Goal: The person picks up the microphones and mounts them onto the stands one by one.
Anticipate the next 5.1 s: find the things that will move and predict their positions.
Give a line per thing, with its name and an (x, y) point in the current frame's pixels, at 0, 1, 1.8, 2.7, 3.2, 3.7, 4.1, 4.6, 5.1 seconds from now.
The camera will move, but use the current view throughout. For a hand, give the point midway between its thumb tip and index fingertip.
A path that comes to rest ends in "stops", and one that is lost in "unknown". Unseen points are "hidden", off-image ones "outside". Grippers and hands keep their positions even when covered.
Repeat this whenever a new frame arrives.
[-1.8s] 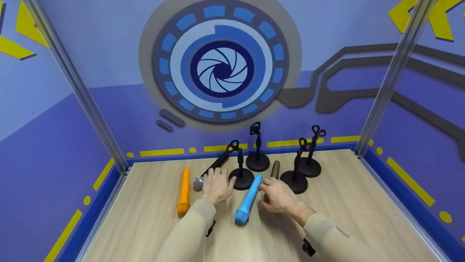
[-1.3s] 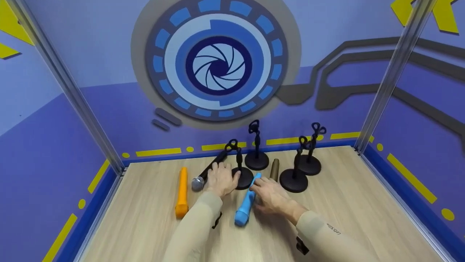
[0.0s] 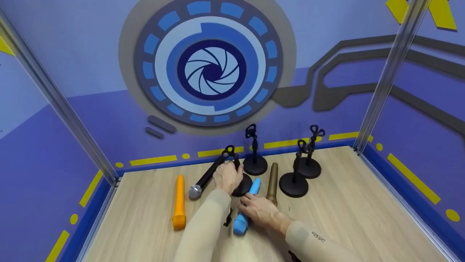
light blue microphone: (247, 206) (254, 197) (257, 197) (261, 190) (255, 186) (251, 183) (248, 181) (245, 182) (242, 189)
black microphone stand: (238, 171) (236, 174) (232, 182) (232, 195) (233, 203) (235, 211) (237, 215) (241, 220) (245, 223)
left hand: (241, 170) (239, 172) (236, 181) (236, 191) (236, 197) (240, 209) (242, 213) (246, 219) (250, 220)
right hand: (247, 211) (254, 201) (260, 197) (263, 191) (254, 188) (252, 184) (248, 183) (244, 185) (241, 191)

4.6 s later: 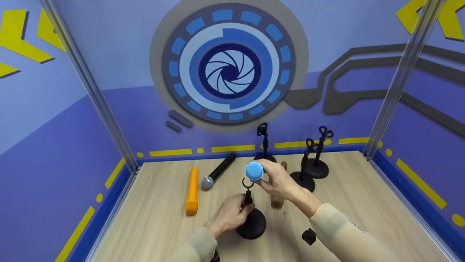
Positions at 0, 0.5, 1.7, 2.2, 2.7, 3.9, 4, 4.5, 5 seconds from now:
right hand: (253, 175) (251, 180) (249, 189) (250, 189) (254, 187) (261, 222) (260, 224) (258, 228) (258, 228)

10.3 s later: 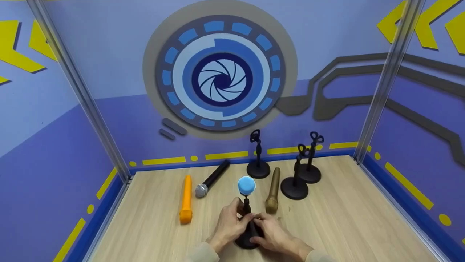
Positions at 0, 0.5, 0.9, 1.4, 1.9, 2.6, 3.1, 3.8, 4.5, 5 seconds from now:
light blue microphone: (246, 186) (246, 186) (246, 186) (246, 186) (246, 186) (246, 186) (246, 184) (245, 176) (244, 163) (245, 164)
left hand: (253, 213) (253, 213) (254, 214) (253, 214) (253, 210) (253, 205) (253, 203) (254, 198) (253, 188) (253, 188)
right hand: (252, 231) (252, 232) (252, 232) (252, 232) (250, 227) (247, 214) stops

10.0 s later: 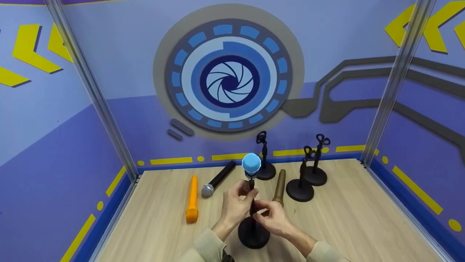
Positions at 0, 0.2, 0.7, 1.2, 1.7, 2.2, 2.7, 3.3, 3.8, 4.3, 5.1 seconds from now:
left hand: (259, 193) (259, 192) (259, 193) (259, 193) (259, 193) (260, 193) (259, 193) (259, 194) (257, 205) (249, 220) (252, 229)
right hand: (252, 213) (253, 212) (252, 212) (251, 211) (251, 210) (252, 211) (252, 212) (251, 213) (256, 214) (261, 221) (259, 231)

